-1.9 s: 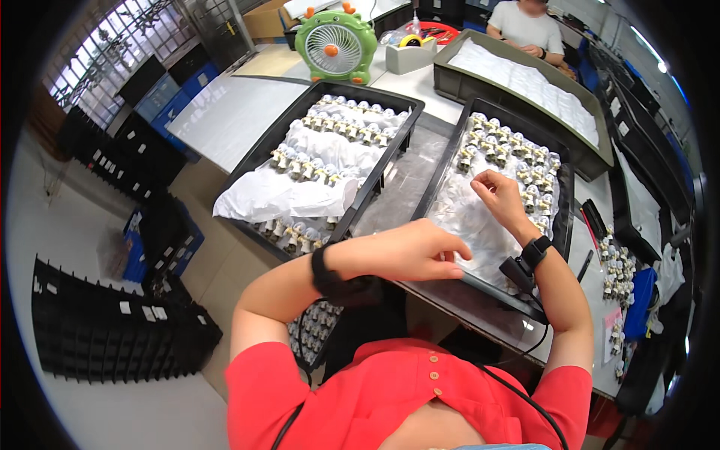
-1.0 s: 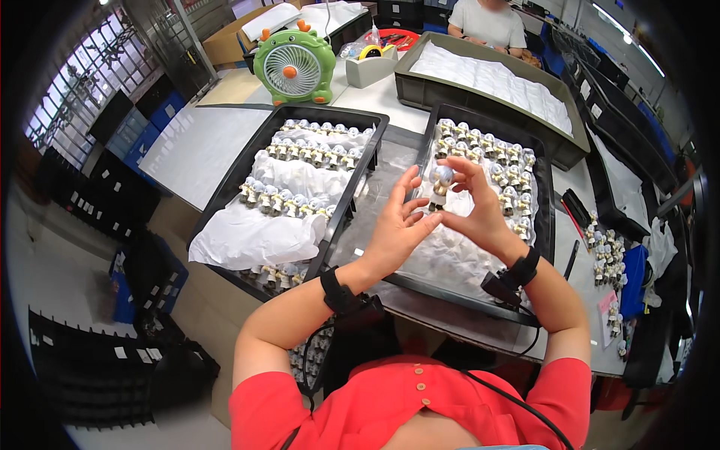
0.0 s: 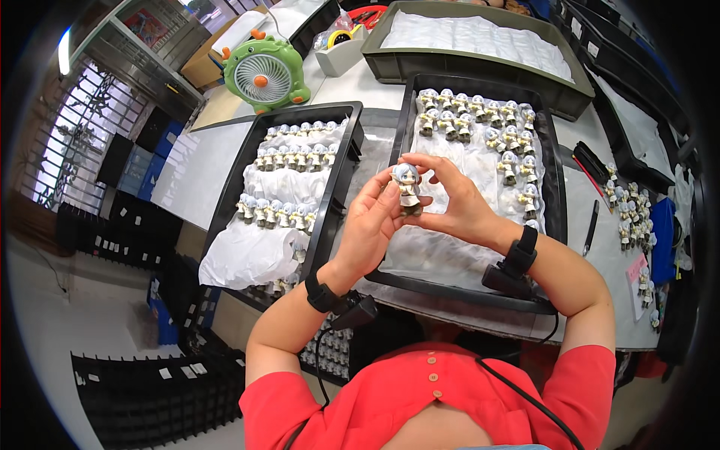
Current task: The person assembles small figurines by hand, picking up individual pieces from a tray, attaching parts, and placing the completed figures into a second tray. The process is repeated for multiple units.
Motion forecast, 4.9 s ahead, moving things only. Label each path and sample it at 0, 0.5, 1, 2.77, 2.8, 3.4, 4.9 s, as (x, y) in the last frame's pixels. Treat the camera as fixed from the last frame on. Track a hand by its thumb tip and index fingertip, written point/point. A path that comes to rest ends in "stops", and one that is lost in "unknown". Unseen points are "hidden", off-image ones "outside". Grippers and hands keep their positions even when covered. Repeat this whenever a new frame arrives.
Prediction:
small blue-haired figurine: (408, 189) (408, 190) (404, 203) (395, 185) (395, 186) (406, 195) (286, 234)
white tissue paper sheet: (252, 255) (252, 255) (252, 255) (252, 255) (252, 255) (252, 255) (269, 218)
left hand: (390, 182)/(406, 165) (388, 180)/(407, 163) (421, 214)/(419, 183) (374, 174)/(398, 160) (377, 176)/(399, 160) (420, 215)/(415, 174) (285, 242)/(279, 230)
right hand: (411, 220)/(407, 158) (413, 218)/(409, 155) (411, 218)/(392, 183) (413, 215)/(418, 188) (414, 215)/(418, 189) (412, 218)/(411, 175) (429, 190)/(426, 183)

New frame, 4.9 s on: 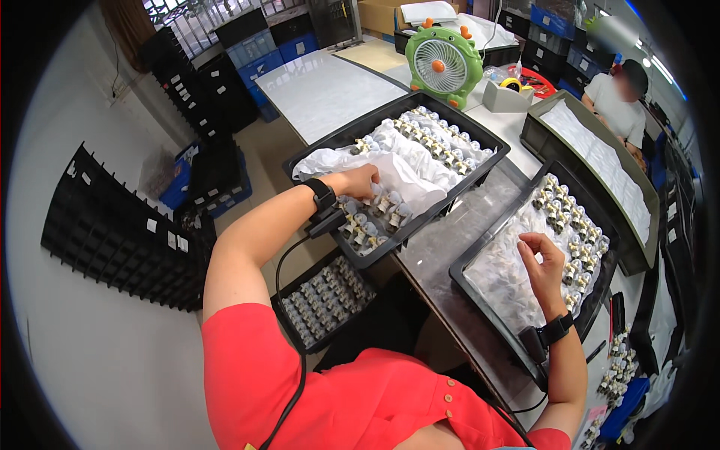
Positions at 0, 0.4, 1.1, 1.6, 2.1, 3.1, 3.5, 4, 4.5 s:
small blue-haired figurine: (571, 270) (571, 270) (564, 251) (556, 235) (531, 239) (528, 237) (526, 242) stops
white tissue paper sheet: (377, 171) (381, 161) (384, 185) stops
left hand: (373, 200)/(374, 186) (375, 197)/(379, 182) (424, 264)/(444, 234) (527, 257)/(535, 232) (523, 256)/(527, 225) (520, 233)/(525, 221) (520, 240)/(525, 221) (521, 258)/(529, 224) (519, 260)/(528, 226)
right hand: (522, 245)/(523, 238) (521, 244)/(522, 240) (550, 244)/(555, 240) (549, 241)/(562, 223) (521, 253)/(536, 224) (513, 264)/(538, 218) (509, 270)/(532, 223) (509, 265)/(533, 226) (510, 263)/(532, 228)

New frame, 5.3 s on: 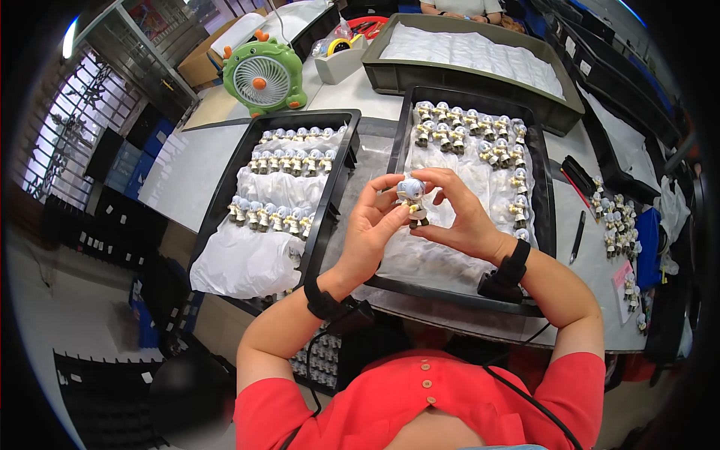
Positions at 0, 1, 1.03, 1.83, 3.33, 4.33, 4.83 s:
small blue-haired figurine: (413, 201) (417, 201) (417, 202) (415, 201) (409, 201) (388, 286) hidden
white tissue paper sheet: (245, 261) (245, 261) (245, 261) (245, 261) (245, 261) (245, 261) (254, 240)
left hand: (406, 209)/(403, 175) (407, 209)/(408, 175) (408, 210)/(409, 175) (397, 198)/(398, 180) (397, 193)/(421, 178) (390, 308)/(396, 272) (266, 262)/(263, 248)
right hand: (418, 231)/(415, 176) (420, 232)/(414, 176) (420, 231)/(415, 176) (422, 220)/(418, 175) (419, 231)/(413, 176) (439, 185)/(432, 164) (436, 195)/(429, 184)

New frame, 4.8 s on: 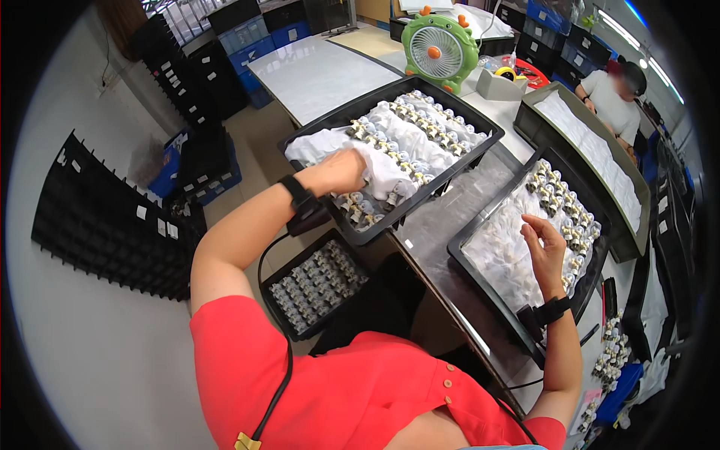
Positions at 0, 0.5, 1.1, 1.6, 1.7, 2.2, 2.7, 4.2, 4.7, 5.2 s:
white tissue paper sheet: (362, 160) (364, 146) (363, 146) (365, 155) (367, 156) (402, 148) (401, 151) (363, 161) (346, 163) (346, 163)
left hand: (355, 184)/(359, 172) (364, 164)/(362, 157) (369, 165)/(370, 158) (363, 162)/(366, 154) (362, 161)/(366, 152) (393, 143)/(376, 142) (391, 135)/(380, 142) (340, 140)/(340, 135) (446, 169)/(458, 179) (521, 247)/(526, 242)
right hand: (524, 227)/(523, 216) (527, 225)/(526, 216) (526, 225)/(525, 217) (526, 225)/(526, 217) (527, 226)/(526, 218) (531, 230)/(529, 223) (532, 230)/(531, 224) (521, 233)/(521, 227) (510, 239)/(510, 230) (545, 214)/(561, 195)

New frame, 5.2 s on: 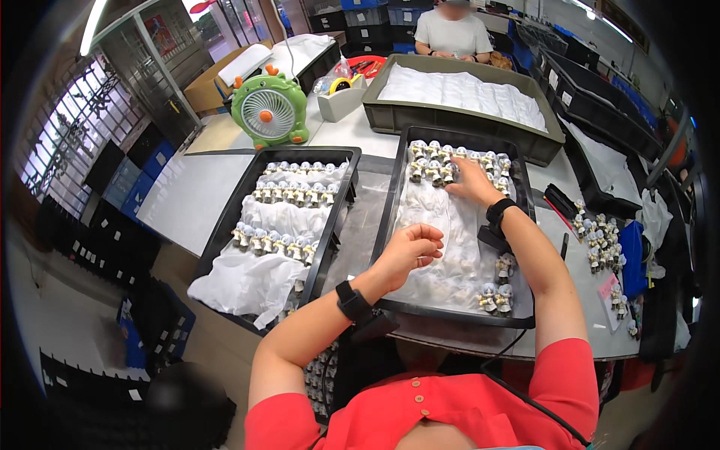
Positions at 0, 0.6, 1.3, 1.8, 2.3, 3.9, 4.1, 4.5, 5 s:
small blue-haired figurine: (449, 173) (448, 174) (399, 206) (399, 215) (397, 214) (403, 208) (403, 205) (401, 204) (420, 173)
left hand: (437, 244)/(441, 235) (425, 232)/(425, 222) (392, 212)/(384, 188) (391, 219)/(385, 198) (394, 222)/(386, 197) (305, 116)/(304, 107) (308, 117)/(304, 112) (312, 121)/(308, 114) (414, 145)/(411, 125)
right hand: (449, 186)/(453, 158) (448, 191)/(448, 160) (402, 235)/(402, 180) (403, 245)/(402, 188) (403, 244)/(400, 190) (407, 242)/(405, 185) (408, 240)/(405, 184) (406, 238)/(403, 182) (415, 203)/(431, 149)

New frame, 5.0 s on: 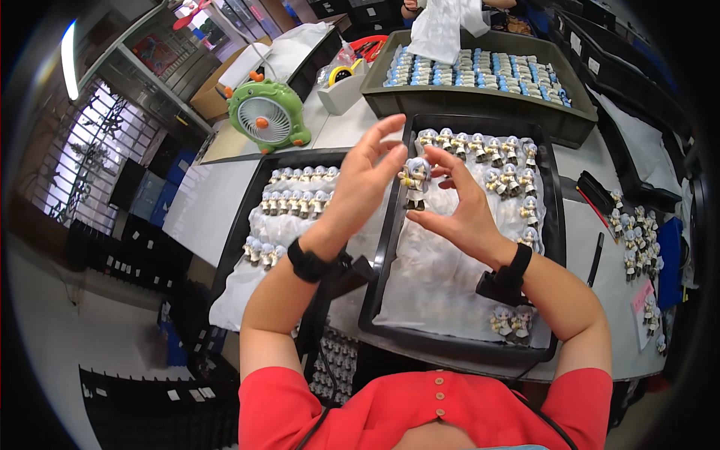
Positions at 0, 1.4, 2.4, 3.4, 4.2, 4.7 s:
small blue-haired figurine: (415, 183) (391, 237) (391, 249) hidden hidden (385, 233)
left hand: (405, 149)/(403, 121) (390, 237)/(381, 206) (385, 239)/(405, 215) (350, 224)/(371, 218) (358, 224)/(376, 210) (374, 229)/(372, 204)
right hand: (414, 217)/(428, 149) (402, 267)/(391, 208) (400, 276)/(386, 211) (366, 263)/(352, 217) (368, 256)/(358, 211) (390, 261)/(386, 213)

